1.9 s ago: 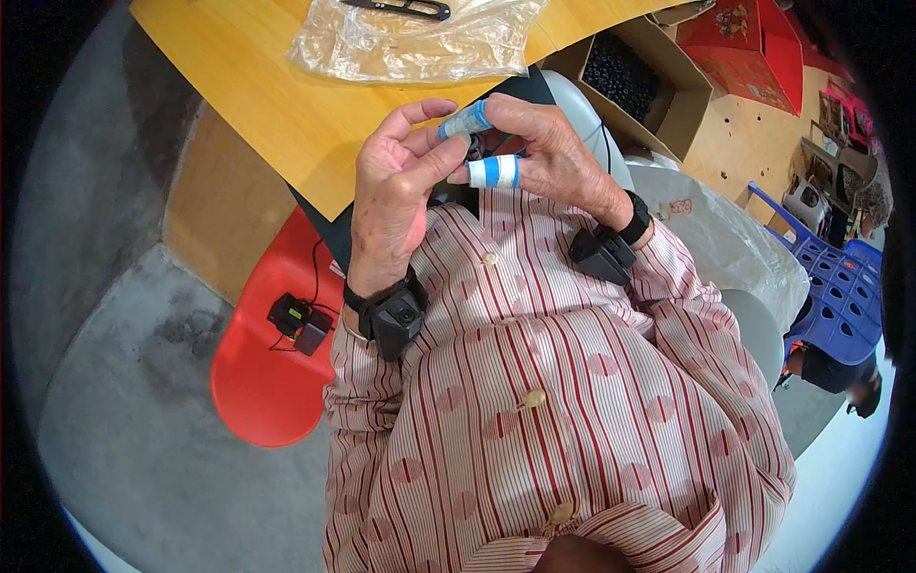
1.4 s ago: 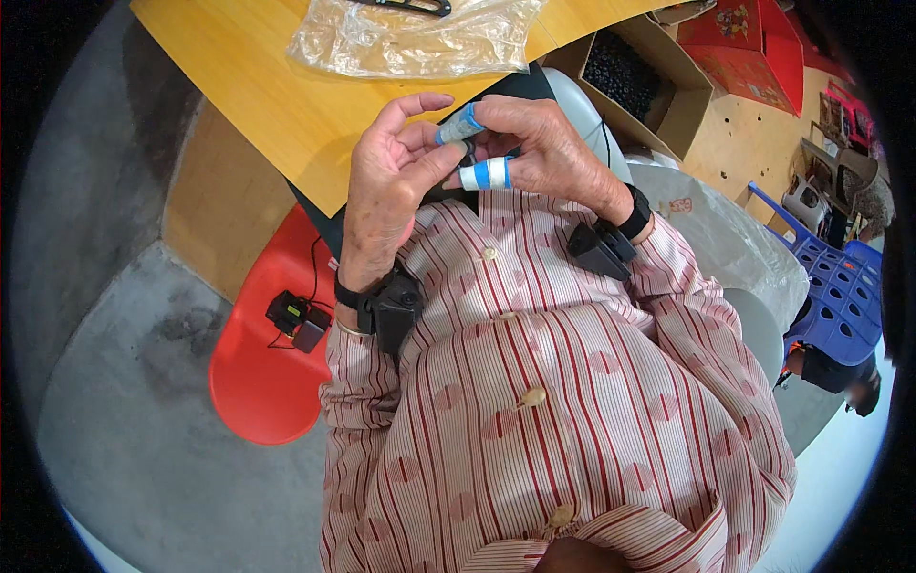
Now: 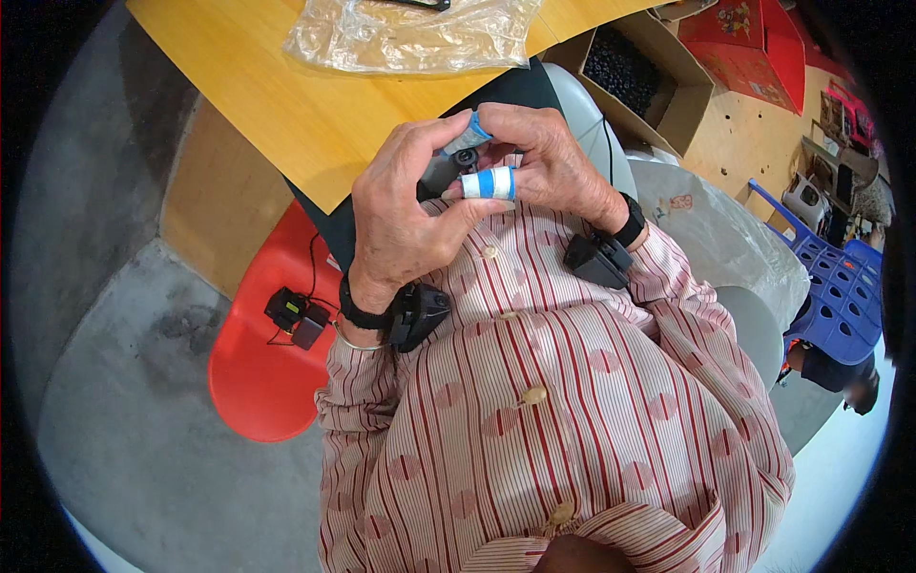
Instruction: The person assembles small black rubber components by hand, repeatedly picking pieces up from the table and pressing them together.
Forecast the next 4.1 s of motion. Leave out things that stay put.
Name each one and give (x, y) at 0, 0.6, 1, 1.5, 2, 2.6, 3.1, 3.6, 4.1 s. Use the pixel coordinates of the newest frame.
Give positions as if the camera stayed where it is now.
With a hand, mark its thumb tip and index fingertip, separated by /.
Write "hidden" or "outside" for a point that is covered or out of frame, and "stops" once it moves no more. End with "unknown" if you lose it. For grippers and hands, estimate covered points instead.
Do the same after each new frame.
small black round rubber component: (465, 158) (461, 167) (451, 163) (455, 163) (454, 155) (459, 156) (476, 151) (502, 144) (555, 133)
left hand: (496, 202)/(464, 118) (496, 212)/(461, 122) (421, 168)/(430, 142) (439, 160)/(449, 155) (438, 154)/(455, 150) (510, 213)/(457, 109) (519, 203)/(483, 106) (539, 207)/(518, 102) (517, 136)/(520, 108)
right hand: (462, 200)/(463, 147) (460, 215)/(462, 154) (458, 196)/(456, 144) (450, 197)/(458, 156) (449, 188)/(446, 151) (452, 195)/(451, 139) (469, 189)/(466, 140) (494, 180)/(496, 135) (542, 171)/(532, 117)

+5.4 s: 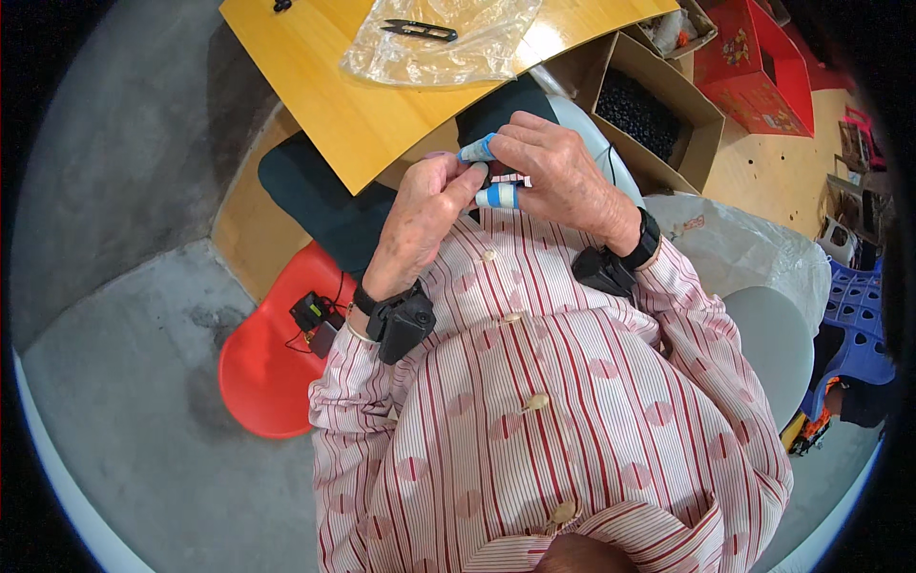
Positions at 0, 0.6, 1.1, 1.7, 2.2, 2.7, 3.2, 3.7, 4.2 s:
small black round rubber component: hidden (478, 181) (466, 196) (453, 209) (452, 210) (444, 201) (435, 191) (427, 182) (432, 184)
left hand: (481, 169)/(478, 188) (482, 227)/(461, 154) (498, 240)/(463, 157) (489, 247)/(451, 172) (486, 246)/(449, 176) (448, 234)/(459, 194) (438, 208)/(445, 183) (425, 200)/(418, 183) (429, 201)/(432, 189)
right hand: (490, 191)/(503, 165) (479, 211)/(481, 171) (466, 234)/(468, 184) (456, 241)/(436, 188) (456, 241)/(439, 190) (462, 229)/(445, 198) (455, 201)/(429, 193) (455, 176)/(437, 182) (462, 206)/(437, 163)

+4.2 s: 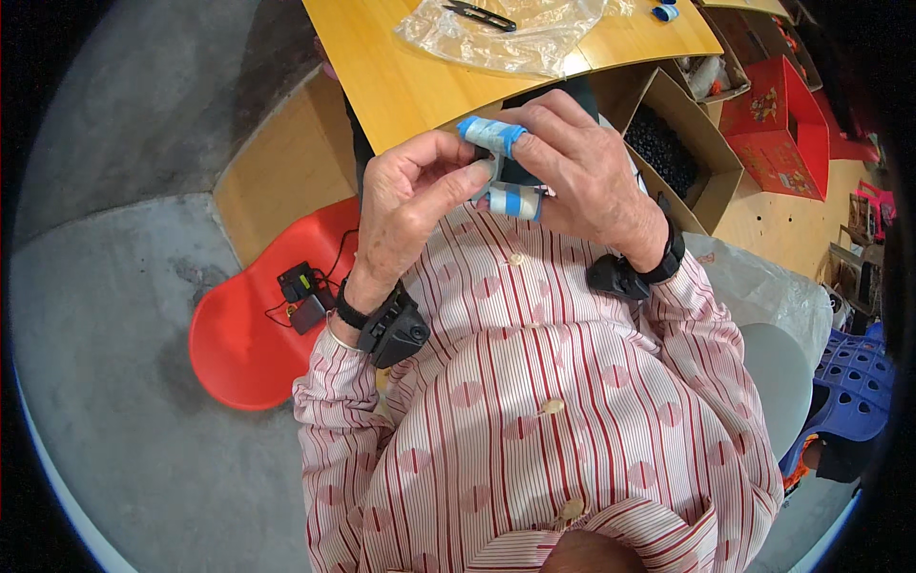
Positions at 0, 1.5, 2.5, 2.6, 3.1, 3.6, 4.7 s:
small black round rubber component: (484, 156) (505, 165) (516, 190) (512, 191) (510, 194) (509, 196) (505, 187)
left hand: (480, 171)/(481, 162) (492, 175)/(494, 169) (501, 190)/(515, 184) (499, 191)/(511, 182) (495, 196)/(504, 180) (495, 192)/(506, 179) (490, 189)/(504, 174)
right hand: (507, 187)/(496, 133) (526, 187)/(511, 146) (530, 169)/(504, 136) (533, 168)/(507, 133) (538, 178)/(509, 135) (536, 184)/(515, 144) (527, 195)/(512, 143)

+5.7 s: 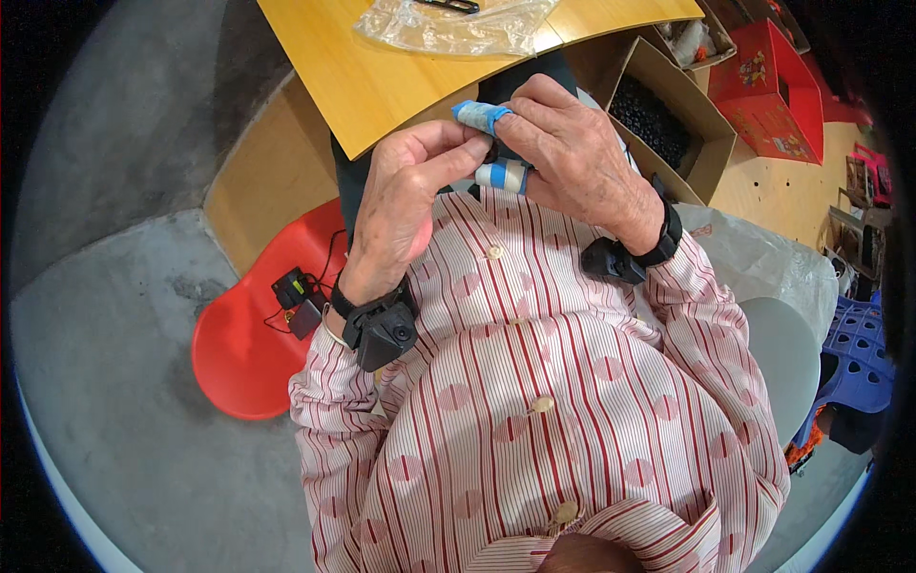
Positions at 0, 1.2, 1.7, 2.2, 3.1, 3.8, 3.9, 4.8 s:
small black round rubber component: (491, 150) (489, 163) (475, 182) (465, 185) (468, 183) (470, 181) (470, 177) hidden
left hand: (477, 145)/(492, 144) (477, 206)/(438, 116) (504, 234)/(498, 121) (500, 228)/(499, 127) (505, 225)/(493, 135) (506, 226)/(495, 135) (505, 222)/(491, 129) (481, 159)/(482, 161)
right hand: (506, 157)/(485, 121) (487, 194)/(488, 135) (486, 199)/(502, 163) (485, 194)/(495, 165) (489, 193)/(490, 166) (492, 196)/(487, 163) (496, 192)/(487, 160) (497, 156)/(480, 122)

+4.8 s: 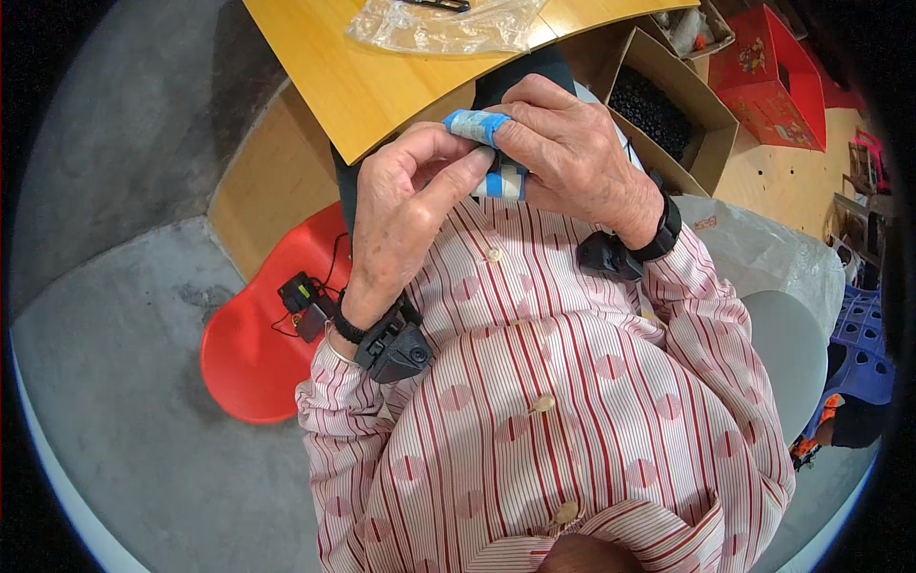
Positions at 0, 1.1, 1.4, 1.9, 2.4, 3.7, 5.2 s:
small black round rubber component: hidden hidden hidden hidden hidden outside (402, 38)
left hand: (479, 160)/(480, 161) (482, 190)/(506, 118) (484, 188)/(507, 119) (436, 157)/(427, 78) (369, 77)/(366, 56) outside (403, 43)/(400, 33)
right hand: (495, 156)/(476, 123) (485, 184)/(480, 149) (485, 185)/(483, 152) (523, 125)/(526, 92) (697, 83)/(704, 58) (648, 77)/(640, 53) outside

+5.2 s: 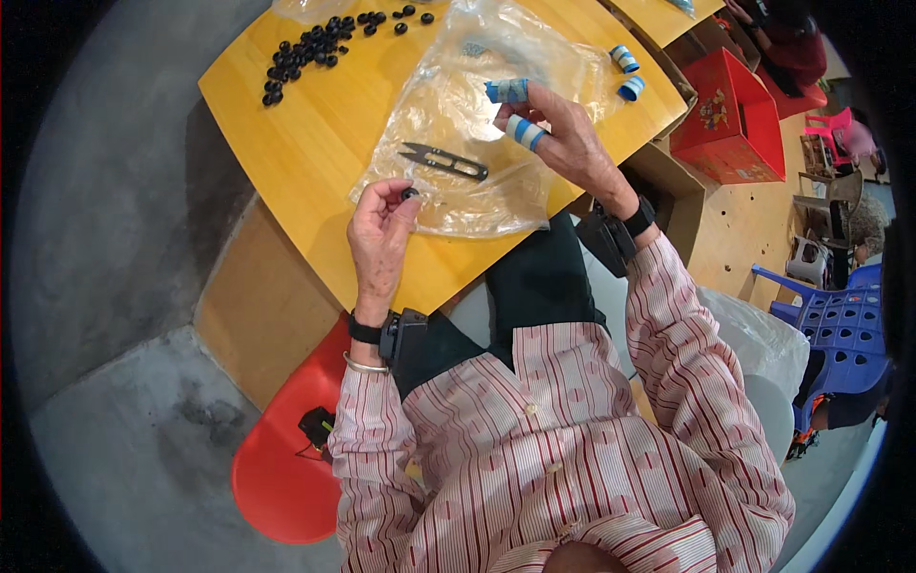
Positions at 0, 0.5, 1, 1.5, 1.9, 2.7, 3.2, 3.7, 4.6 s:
small black round rubber component: (409, 193) (417, 193) (417, 194) (432, 201) (437, 204) (426, 206) (419, 206) (433, 202) (444, 204)
left hand: (412, 201)/(406, 185) (424, 203)/(414, 183) (425, 205)/(416, 187) (439, 211)/(421, 201) (442, 213)/(425, 204) (424, 209)/(424, 205) (423, 215)/(420, 206) (432, 213)/(429, 206) (444, 213)/(439, 204)
right hand: (507, 119)/(500, 102) (462, 172)/(450, 143) (455, 190)/(443, 161) (450, 199)/(439, 168) (452, 197)/(445, 172) (459, 224)/(424, 204) (478, 182)/(460, 160) (466, 113)/(453, 100) (365, 43)/(360, 33)

